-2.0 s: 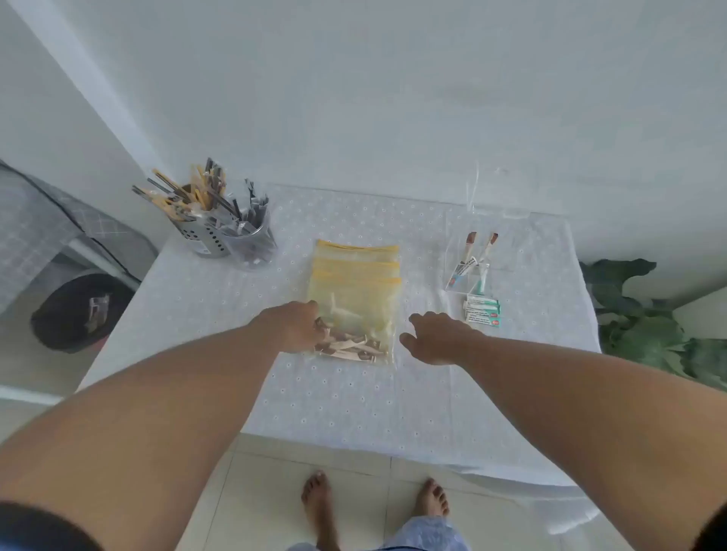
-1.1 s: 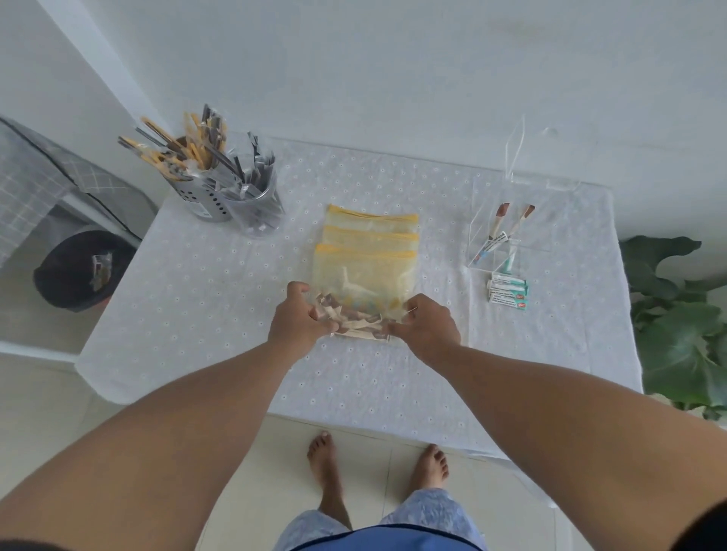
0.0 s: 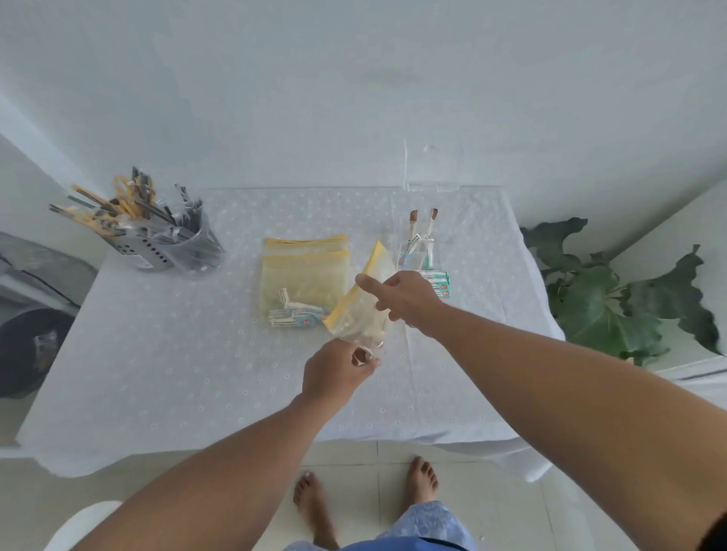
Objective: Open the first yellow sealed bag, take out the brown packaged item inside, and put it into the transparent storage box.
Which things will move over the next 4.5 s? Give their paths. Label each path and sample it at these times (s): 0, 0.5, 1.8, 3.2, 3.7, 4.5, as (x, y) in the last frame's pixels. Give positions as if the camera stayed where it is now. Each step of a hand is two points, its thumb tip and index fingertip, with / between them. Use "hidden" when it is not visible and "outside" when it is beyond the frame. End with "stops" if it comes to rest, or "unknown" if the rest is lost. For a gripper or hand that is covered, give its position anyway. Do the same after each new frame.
yellow zip bag: (363, 307) (396, 326) (389, 344) (392, 345) (406, 339) (404, 334)
brown and cream sachets: hidden hidden hidden hidden (408, 317) (443, 205)
left hand: (378, 357)/(363, 362) (394, 366)/(392, 363) (347, 333)/(349, 322) (374, 344)/(372, 333) (382, 331)/(382, 324) (380, 328)/(380, 322)
right hand: (359, 274)/(389, 306) (389, 310)/(401, 309) (432, 326)/(430, 329) (389, 342)/(397, 346) (420, 319)/(430, 327) (453, 210)/(461, 219)

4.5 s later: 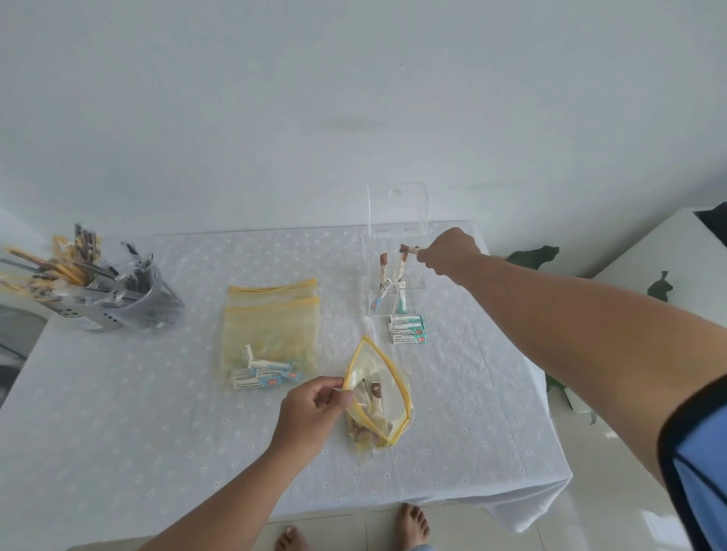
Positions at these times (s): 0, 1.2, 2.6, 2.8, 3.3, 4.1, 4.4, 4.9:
yellow zip bag: (375, 398) (373, 396) (367, 416) (368, 418) (359, 417) (361, 406) (360, 403) (364, 397)
brown and cream sachets: (412, 250) (381, 268) stops
brown and cream sachets: hidden hidden hidden hidden (364, 392) (417, 261) (410, 251) (405, 264)
left hand: (350, 392)/(349, 384) (346, 391)/(345, 384) (344, 407)/(346, 406) (340, 412)/(343, 410) (331, 408)/(330, 406) (328, 402)/(329, 404) (327, 400)/(326, 400) (332, 394)/(333, 392)
right hand: (422, 258)/(432, 265) (399, 265)/(404, 273) (362, 395)/(371, 392) (361, 393)/(370, 391) (365, 400)/(364, 397) (432, 256)/(431, 251) (421, 242)/(422, 239) (413, 251)/(417, 246)

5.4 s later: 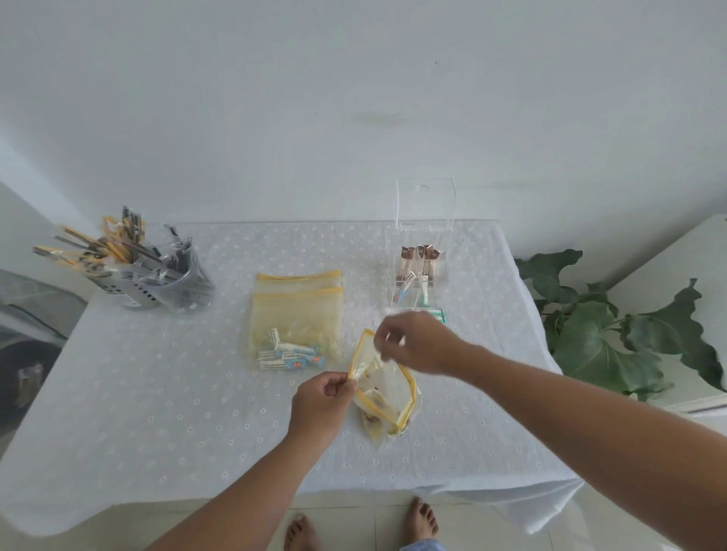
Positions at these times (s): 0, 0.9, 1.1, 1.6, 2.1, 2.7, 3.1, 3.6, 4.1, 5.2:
yellow zip bag: (384, 386) (362, 407) (355, 406) (364, 391) (377, 386) (376, 385) (371, 387) (344, 404) (334, 391) (351, 392)
brown and cream sachets: hidden hidden (365, 383) (401, 350) (458, 241) (438, 261) hidden hidden hidden hidden
left hand: (353, 381)/(354, 380) (331, 412)/(334, 410) (318, 404)/(321, 405) (330, 392)/(331, 391) (348, 379)/(351, 378) (346, 378)/(350, 379) (342, 381)/(346, 380) (305, 407)/(309, 411) (307, 404)/(310, 418) (324, 409)/(327, 413)
right hand: (380, 341)/(379, 346) (365, 395)/(366, 388) (356, 396)/(358, 391) (410, 337)/(414, 335) (468, 233)/(475, 232) (446, 244)/(455, 238) (385, 326)/(381, 326) (359, 394)/(356, 384) (337, 396)/(333, 367) (358, 395)/(357, 388)

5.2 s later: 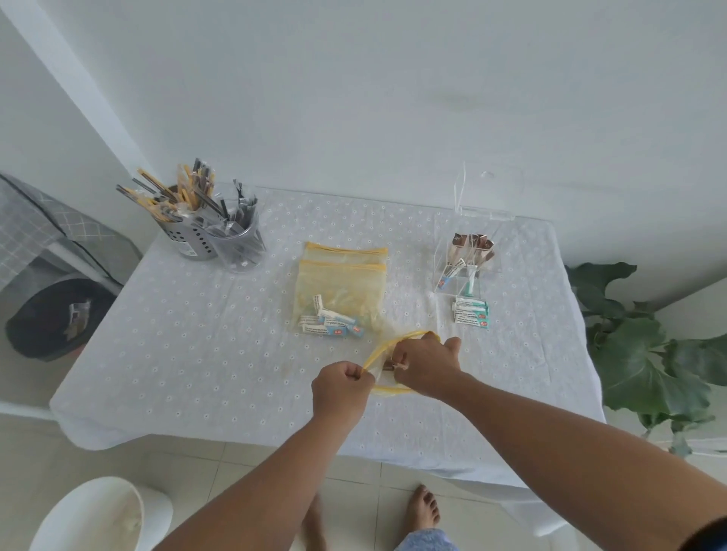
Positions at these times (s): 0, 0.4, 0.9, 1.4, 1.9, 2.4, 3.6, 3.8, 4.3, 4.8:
yellow zip bag: (394, 364) (403, 360) (412, 360) (404, 364) (409, 358) (415, 359) (401, 375) (408, 371) (419, 363) (408, 364)
brown and cream sachets: (394, 365) (405, 354) (492, 242) (477, 229) (465, 247) hidden hidden hidden hidden hidden
brown and cream sachets: hidden hidden (412, 359) (412, 359) (412, 359) (410, 359) (407, 373) (423, 364) (488, 238) (477, 224)
left hand: (366, 375)/(369, 380) (363, 367)/(364, 375) (376, 368)/(377, 374) (369, 372)/(369, 381) (376, 363)/(376, 369) (387, 364)/(387, 370) (372, 386)/(374, 392) (372, 381)/(375, 387) (382, 372)/(384, 377) (374, 369)/(374, 375)
right hand: (398, 369)/(396, 362) (410, 366)/(409, 360) (494, 240)/(501, 240) (478, 223)/(486, 226) (468, 235)/(472, 238) (414, 351)/(412, 356) (408, 388)/(397, 374) (420, 368)/(415, 361) (498, 239)/(500, 235) (490, 223)/(491, 219)

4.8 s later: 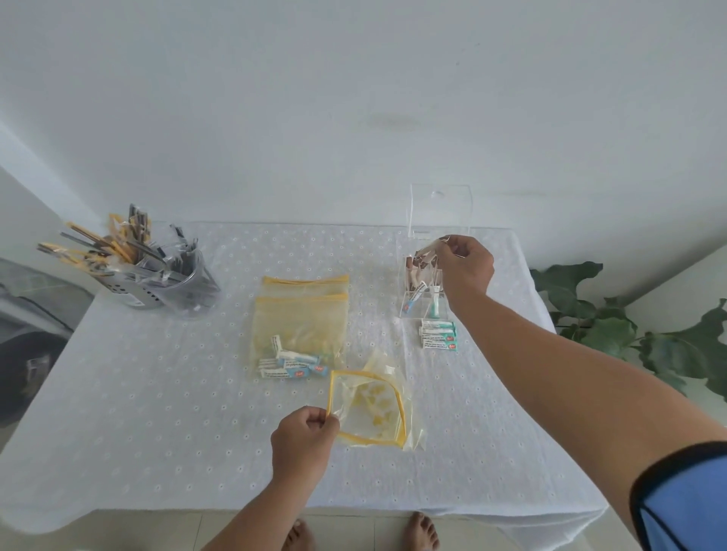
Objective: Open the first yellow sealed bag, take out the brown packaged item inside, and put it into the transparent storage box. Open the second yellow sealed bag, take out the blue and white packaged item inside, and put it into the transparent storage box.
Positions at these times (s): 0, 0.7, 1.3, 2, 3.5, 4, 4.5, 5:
yellow zip bag: (370, 407) (371, 405) (396, 411) (470, 418) (548, 427) (542, 419) stops
brown and cream sachets: (428, 250) (432, 271) hidden hidden hidden hidden hidden hidden
left hand: (334, 417)/(335, 423) (334, 413)/(335, 418) (358, 407)/(357, 414) (463, 430)/(466, 414) (528, 474)/(513, 418) (487, 455)/(491, 422) (365, 420)/(362, 396) (273, 404)/(266, 384)
right hand: (442, 247)/(442, 243) (434, 262)/(444, 259) (420, 365)/(428, 376) (470, 437)/(477, 421) (556, 446)/(557, 421) (553, 432)/(561, 417) (455, 400)/(458, 383) (352, 376)/(362, 365)

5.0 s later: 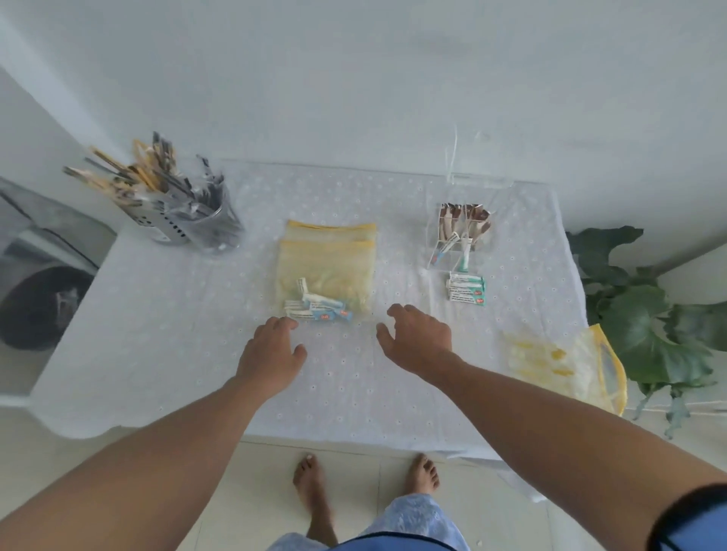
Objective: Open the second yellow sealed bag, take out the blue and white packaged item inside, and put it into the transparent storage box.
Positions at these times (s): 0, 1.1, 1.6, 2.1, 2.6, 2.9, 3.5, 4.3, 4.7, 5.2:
yellow zip bag: (325, 281) (329, 299) (376, 308) (402, 335) (402, 342) (408, 350) (419, 349) (427, 354) (430, 355) (424, 359)
left hand: (301, 343)/(293, 324) (311, 327)/(303, 330) (380, 358)/(382, 358) (406, 402)/(405, 390) (401, 337)/(397, 339) (404, 350)/(396, 357) (391, 371)/(383, 381) (401, 364)/(394, 374) (410, 364)/(401, 373) (396, 370)/(388, 376)
right hand: (381, 322)/(389, 313) (383, 312)/(381, 315) (380, 283)/(397, 318) (403, 336)/(414, 334) (405, 340)/(412, 341) (416, 334)/(412, 343) (445, 316)/(443, 329) (426, 341)/(421, 350) (409, 358)/(415, 355) (433, 371)/(434, 364)

